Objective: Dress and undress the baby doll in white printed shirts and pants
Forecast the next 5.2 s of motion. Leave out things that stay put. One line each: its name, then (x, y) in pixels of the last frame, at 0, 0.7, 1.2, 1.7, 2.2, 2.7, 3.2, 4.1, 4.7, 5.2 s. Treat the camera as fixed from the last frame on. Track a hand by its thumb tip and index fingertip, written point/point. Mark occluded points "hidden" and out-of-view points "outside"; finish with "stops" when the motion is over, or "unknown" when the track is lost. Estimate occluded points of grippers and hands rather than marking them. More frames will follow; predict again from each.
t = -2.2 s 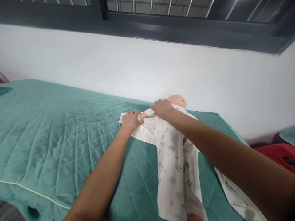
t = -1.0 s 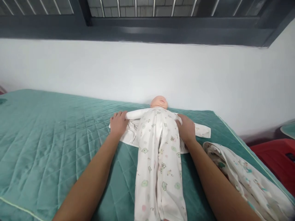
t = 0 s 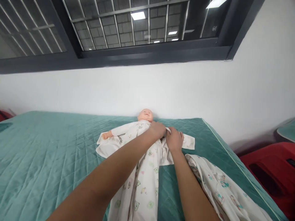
baby doll: (141, 130) (136, 131) (126, 129) (132, 130) (137, 133) stops
white shirt with pale green print: (165, 150) (164, 149) (158, 147) stops
white pants with pale green print: (141, 175) (141, 175) (141, 175) (141, 175) (129, 165) (128, 166) (128, 172) (128, 187) (127, 191) (127, 193)
left hand: (161, 134)/(162, 132) (161, 134)/(163, 130) (150, 126)/(153, 124) (161, 135)/(160, 129) (128, 126)/(128, 123) (131, 128)/(128, 125) (131, 132)/(132, 133) (125, 143)/(122, 147) (120, 150)/(120, 151) (120, 151)/(119, 151)
right hand: (169, 131)/(167, 129) (171, 130)/(169, 130) (171, 129)/(169, 127) (179, 132)/(177, 124) (148, 129)/(151, 124) (134, 138)/(140, 125) (134, 141)/(136, 129) (136, 143)/(138, 143) (139, 147)/(140, 146) (135, 157)/(142, 158)

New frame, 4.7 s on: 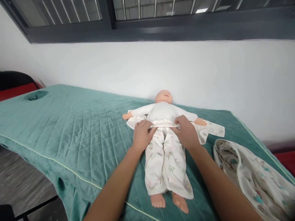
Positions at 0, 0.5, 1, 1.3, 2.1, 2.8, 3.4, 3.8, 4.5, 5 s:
white pants with pale green print: (166, 158) (166, 160) (169, 159) (170, 155) (168, 151) (169, 159) (169, 155) (168, 151) (167, 148) (168, 153)
left hand: (155, 126)/(153, 127) (154, 127)/(153, 127) (155, 127)/(154, 127) (156, 121)/(155, 121) (158, 123)/(155, 126) (161, 139)/(156, 138) (163, 130)/(158, 131) (163, 126)/(159, 128) (161, 126)/(157, 129) (159, 139)/(156, 142)
right hand: (173, 126)/(175, 125) (172, 133)/(178, 136) (176, 134)/(180, 137) (176, 134)/(176, 130) (174, 130)/(178, 129) (177, 145)/(185, 152) (176, 145)/(178, 147) (175, 144)/(175, 139) (175, 143)/(176, 138) (176, 143)/(178, 142)

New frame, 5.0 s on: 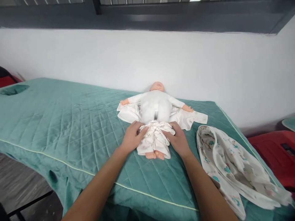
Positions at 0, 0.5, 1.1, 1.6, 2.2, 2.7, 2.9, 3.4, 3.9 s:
white pants with pale green print: (154, 138) (155, 139) (155, 142) (155, 144) (154, 162) (149, 191) (154, 187) (132, 184) (136, 176)
left hand: (147, 127)/(145, 130) (155, 162)/(145, 132) (152, 156)/(146, 134) (152, 156)/(147, 134) (137, 166)/(145, 152) (122, 194)/(134, 178) (97, 182)/(119, 156) (108, 125)/(114, 115) (91, 132)/(89, 118)
right hand: (163, 129)/(165, 129) (163, 131)/(165, 130) (161, 139)/(165, 140) (156, 163)/(161, 141) (159, 168)/(165, 159) (177, 201)/(166, 173) (201, 200)/(177, 157) (173, 90)/(189, 94) unknown

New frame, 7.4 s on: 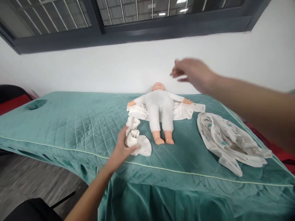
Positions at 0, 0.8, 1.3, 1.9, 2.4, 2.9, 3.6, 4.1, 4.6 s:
baby doll: (160, 104) (161, 103) (152, 96) (112, 102) (105, 100) (106, 102) stops
white shirt with pale green print: (177, 111) (177, 111) (177, 111) (177, 111) (177, 111) (178, 114) (178, 120) (173, 112) (129, 115)
white pants with pale green print: (137, 140) (145, 131) (145, 131) (145, 131) (145, 131) (145, 133) (160, 132) (173, 133) (136, 138)
left hand: (137, 144)/(129, 126) (152, 105)/(151, 105) (148, 95)/(150, 97) (103, 101)/(107, 103) (98, 102)/(100, 105) (142, 124)/(139, 117) (169, 115)/(171, 112) (162, 106)/(163, 99) (133, 124)/(128, 111)
right hand: (171, 62)/(171, 73) (159, 87)/(167, 86) unknown

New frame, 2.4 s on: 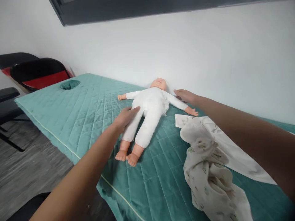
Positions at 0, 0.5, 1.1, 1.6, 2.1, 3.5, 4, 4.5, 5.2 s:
white shirt with pale green print: (226, 144) outside hidden hidden hidden hidden hidden outside outside
white pants with pale green print: (212, 175) (214, 189) outside outside outside hidden hidden outside outside
left hand: (140, 107)/(139, 109) (225, 183)/(209, 156) outside unknown

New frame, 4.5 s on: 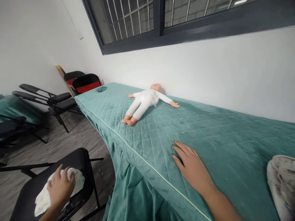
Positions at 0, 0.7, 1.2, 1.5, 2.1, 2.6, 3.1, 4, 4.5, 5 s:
white shirt with pale green print: (65, 184) (64, 186) hidden hidden hidden hidden (97, 173) (97, 173) hidden hidden
white shirt with teal print: (283, 184) (283, 184) (283, 184) (283, 184) outside (219, 163) (214, 153) (203, 149) (205, 149) (206, 149)
white pants with teal print: hidden hidden hidden hidden hidden hidden hidden (242, 128) (287, 171) outside
right hand: (175, 155)/(171, 147) (176, 154)/(172, 147) (178, 155)/(173, 148) (198, 157)/(192, 148) outside (229, 146)/(223, 140) (192, 133)/(191, 121) (251, 122)/(224, 117) unknown

